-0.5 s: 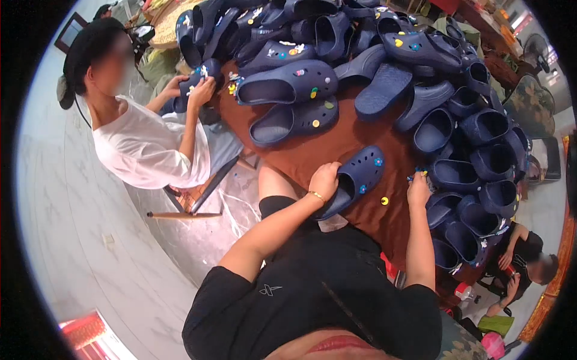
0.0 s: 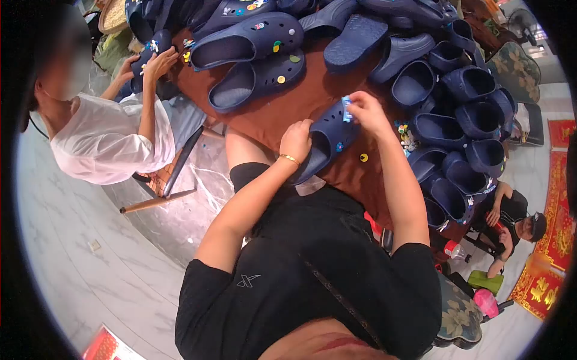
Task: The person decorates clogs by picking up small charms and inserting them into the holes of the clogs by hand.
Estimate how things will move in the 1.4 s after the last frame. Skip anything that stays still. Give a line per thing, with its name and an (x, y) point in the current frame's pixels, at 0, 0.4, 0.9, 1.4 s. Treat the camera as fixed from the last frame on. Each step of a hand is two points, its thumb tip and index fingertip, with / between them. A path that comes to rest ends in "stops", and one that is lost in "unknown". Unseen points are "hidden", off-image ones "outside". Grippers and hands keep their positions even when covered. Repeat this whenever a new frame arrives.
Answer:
blue and white lettering charm: (346, 109) (331, 118) stops
left hand: (306, 135)/(311, 123) (306, 133)/(310, 123) (307, 133)/(311, 122) (288, 163)/(291, 145)
right hand: (346, 108)/(346, 105) (334, 119)/(336, 116) (339, 101)/(345, 106) (368, 153)/(367, 158)

